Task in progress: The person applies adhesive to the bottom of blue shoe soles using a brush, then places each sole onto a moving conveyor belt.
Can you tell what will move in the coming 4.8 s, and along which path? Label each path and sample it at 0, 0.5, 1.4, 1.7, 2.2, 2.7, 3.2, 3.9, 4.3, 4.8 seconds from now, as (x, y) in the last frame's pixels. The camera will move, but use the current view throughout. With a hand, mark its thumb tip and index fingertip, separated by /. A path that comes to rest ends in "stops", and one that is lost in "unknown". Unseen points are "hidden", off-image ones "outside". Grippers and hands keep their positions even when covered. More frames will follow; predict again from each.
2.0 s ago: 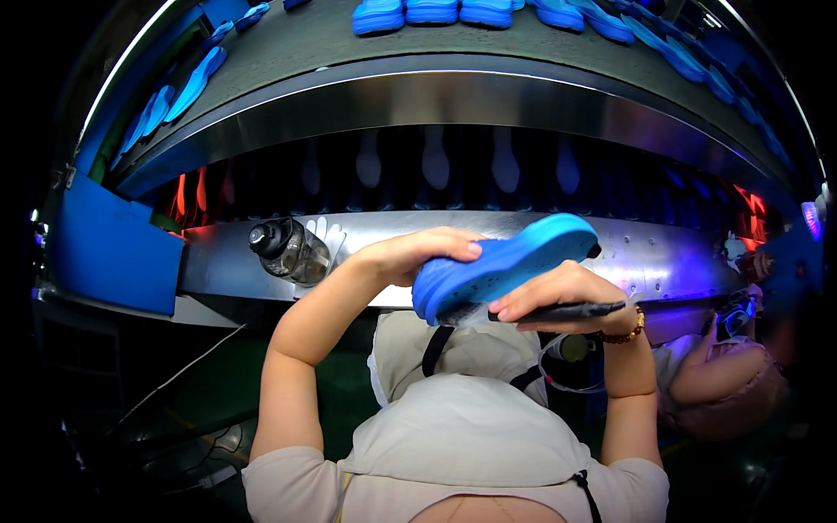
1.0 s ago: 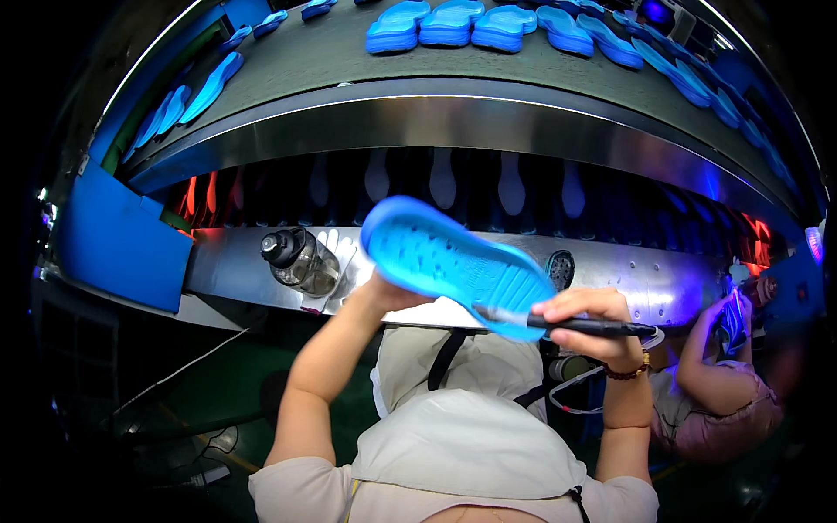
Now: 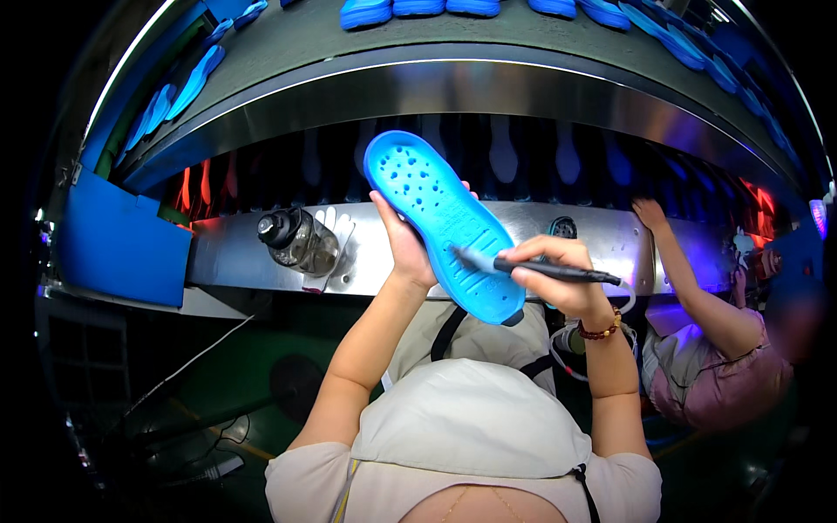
black-handled glue brush: (534, 267) (548, 281) (548, 274) (552, 298) (571, 318) (563, 262) (584, 260) (587, 273) (579, 277) (592, 286)
blue shoe sole: (445, 226) (433, 198) (482, 156) (522, 201) (510, 271) (517, 252) (460, 256) (220, 60) stops
blue shoe sole: (366, 12) (366, 12) (366, 12) (366, 12) (366, 12) (366, 12) (366, 12) outside outside outside
left hand: (371, 193)/(449, 173) (352, 161)/(439, 139) (419, 179)/(468, 167) (459, 189)/(499, 198) (498, 246)/(498, 261) (469, 235)/(506, 245) (404, 264)/(445, 255) (350, 17)/outside (386, 22)/(378, 0) (475, 11)/outside
right hand: (516, 274)/(510, 260) (538, 295)/(531, 277) (532, 285)/(527, 268) (532, 316)/(523, 300) (562, 326)/(547, 317) (555, 264)/(547, 256) (606, 262)/(592, 254) (595, 268)/(588, 263) (588, 273)/(581, 268) (594, 279)/(587, 274)

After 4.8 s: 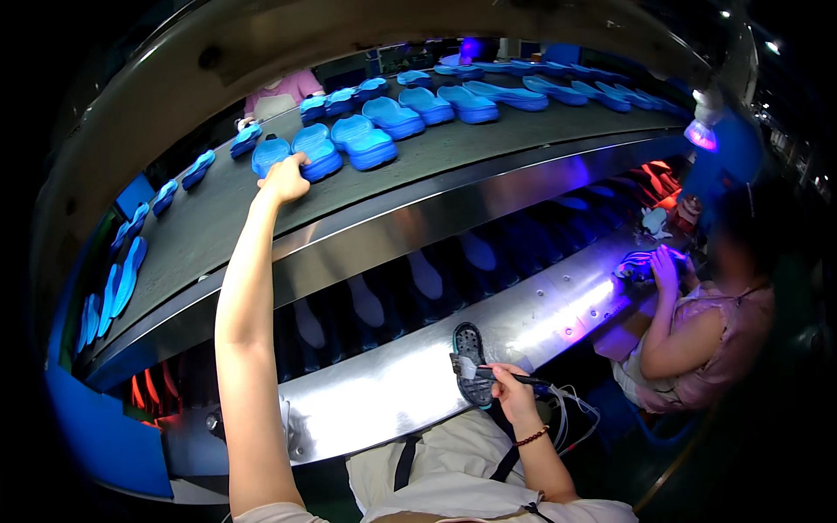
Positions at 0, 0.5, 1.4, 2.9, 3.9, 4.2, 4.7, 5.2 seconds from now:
black-handled glue brush: (500, 375) (496, 371) (442, 384) (424, 398) (448, 407) (451, 416) (461, 440) (449, 416)
blue shoe sole: (272, 157) (309, 163) (400, 412) (401, 393) (394, 392) (368, 389) (342, 386) (345, 376)
left hand: (295, 184)/(305, 163) (309, 175)/(298, 179) (346, 409)/(405, 392) (349, 383)/(400, 363) (340, 399)/(398, 370) (316, 405)/(382, 369) (288, 403)/(346, 361) (290, 394)/(346, 350)
right hand: (498, 369)/(490, 368) (491, 367)/(482, 364) (444, 388)/(434, 375) (410, 418)/(396, 409) (439, 420)/(426, 410) (442, 432)/(431, 419) (454, 454)/(440, 445) (451, 423)/(440, 412)

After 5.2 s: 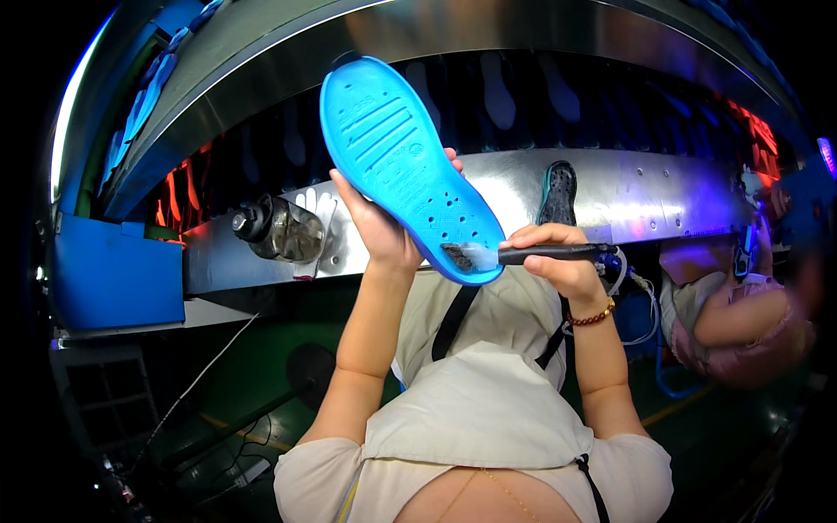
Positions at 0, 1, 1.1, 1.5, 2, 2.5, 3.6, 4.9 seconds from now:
black-handled glue brush: (526, 255) (570, 286) (566, 279) (565, 279) (578, 284) (511, 307) (558, 283) (575, 298)
blue shoe sole: (407, 170) (498, 245) (498, 244) (480, 232) (435, 210) (450, 217) (420, 188) (532, 231)
left hand: (327, 180)/(420, 134) (430, 218)/(471, 227) (431, 217)/(472, 227) (401, 217)/(447, 220) (354, 180)/(429, 176) (396, 187)/(467, 178) (342, 161)/(435, 130) (496, 200)/(518, 214)
right hand: (526, 264)/(515, 247) (554, 298)/(541, 286) (548, 294)/(536, 283) (556, 293)/(545, 279) (564, 302)/(556, 273) (500, 299)/(495, 291) (547, 300)/(536, 285) (557, 306)/(542, 299)

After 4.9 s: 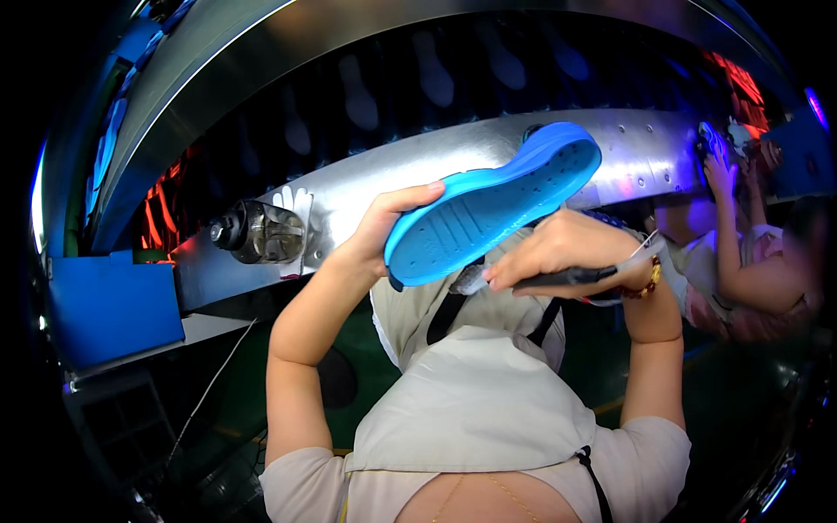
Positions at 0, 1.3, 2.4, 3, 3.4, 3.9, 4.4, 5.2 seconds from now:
black-handled glue brush: (539, 278) (558, 155) (581, 212) (588, 220) (571, 211) (523, 162) (519, 275) (533, 202)
blue shoe sole: (492, 207) (479, 204) (116, 114) stops
blue shoe sole: hidden outside outside outside (340, 146) (475, 220) (429, 204) (452, 195)
left hand: (438, 182)/(471, 191) (435, 197)/(472, 191) outside outside (316, 206)/(379, 146) (414, 198)/(497, 192) (374, 196)/(447, 177) (369, 192)/(453, 157)
right hand: (521, 289)/(500, 283) (554, 153)/(546, 153) (594, 205)/(579, 192) (608, 221)/(592, 205) (568, 223)/(562, 200) (514, 165)/(505, 151) (506, 279)/(494, 265) (522, 231)/(508, 214)

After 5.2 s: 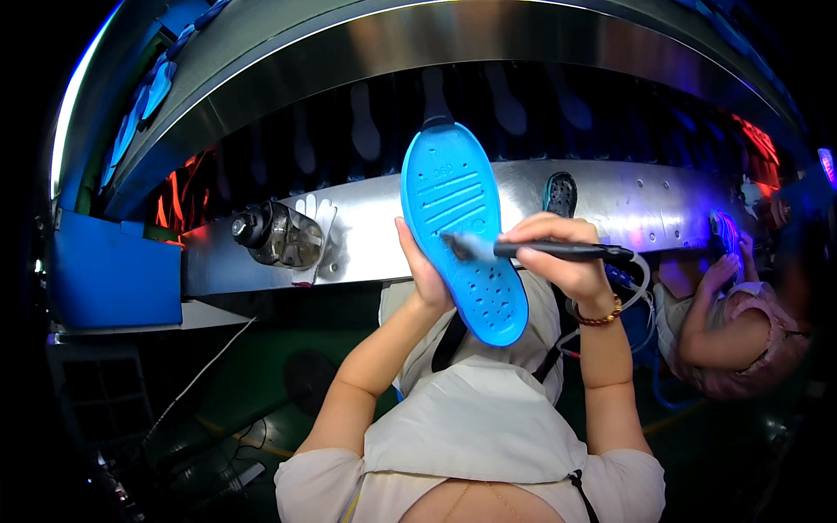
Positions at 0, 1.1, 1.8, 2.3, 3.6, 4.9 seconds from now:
black-handled glue brush: (534, 248) (533, 300) (533, 314) (550, 286) (534, 256) (522, 283)
blue shoe sole: (462, 233) (408, 195) (514, 222) (491, 259) (458, 249) (447, 161)
left hand: (386, 219)/(466, 197) (329, 203)/(425, 161) (451, 221)/(496, 224) (443, 233)/(477, 247) (385, 198)/(469, 186) (397, 197)/(447, 173)
right hand: (521, 273)/(510, 257) (531, 304)/(520, 287) (524, 333)/(509, 317) (543, 306)/(529, 295) (512, 287)/(506, 267) (507, 303)/(503, 280)

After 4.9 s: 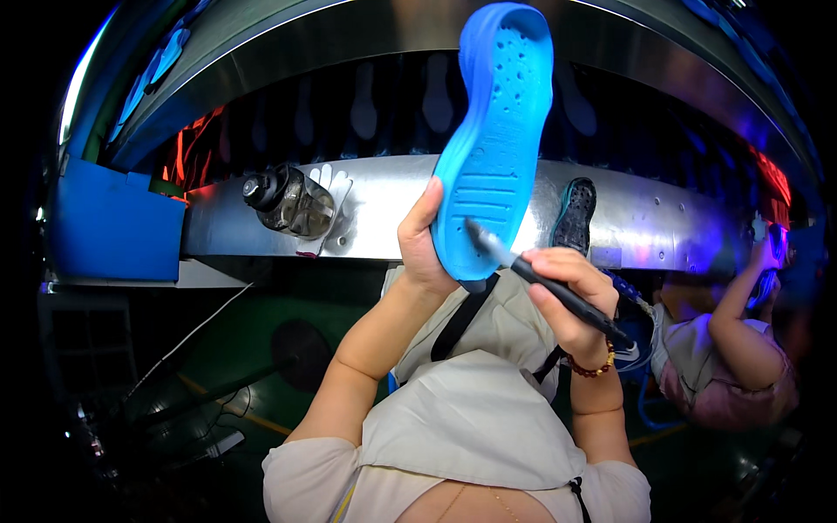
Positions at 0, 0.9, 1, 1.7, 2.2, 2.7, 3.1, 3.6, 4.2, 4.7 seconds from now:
black-handled glue brush: (543, 278) (548, 289) (532, 306) (569, 325) (554, 262) (592, 270) (587, 242) (570, 244) stops
blue shoe sole: (494, 146) (533, 178) (541, 205) (515, 258) (520, 229) (440, 144) (177, 33) stops
left hand: (429, 175)/(481, 159) (458, 160)/(508, 172) (479, 177)/(514, 195) (494, 229)/(499, 246) (478, 205)/(508, 212) (349, 157)/(407, 139) (475, 77)/(582, 59) (636, 513)/outside (664, 504)/(673, 507) (666, 501)/(676, 500)
right hand: (524, 296)/(525, 273) (529, 318)/(525, 303) (532, 318)/(522, 306) (565, 317)/(547, 314) (562, 265)/(548, 251) (602, 267)/(585, 254) (604, 246)/(590, 236) (586, 241)/(572, 235) (589, 242)/(573, 236) (594, 242)/(579, 236)

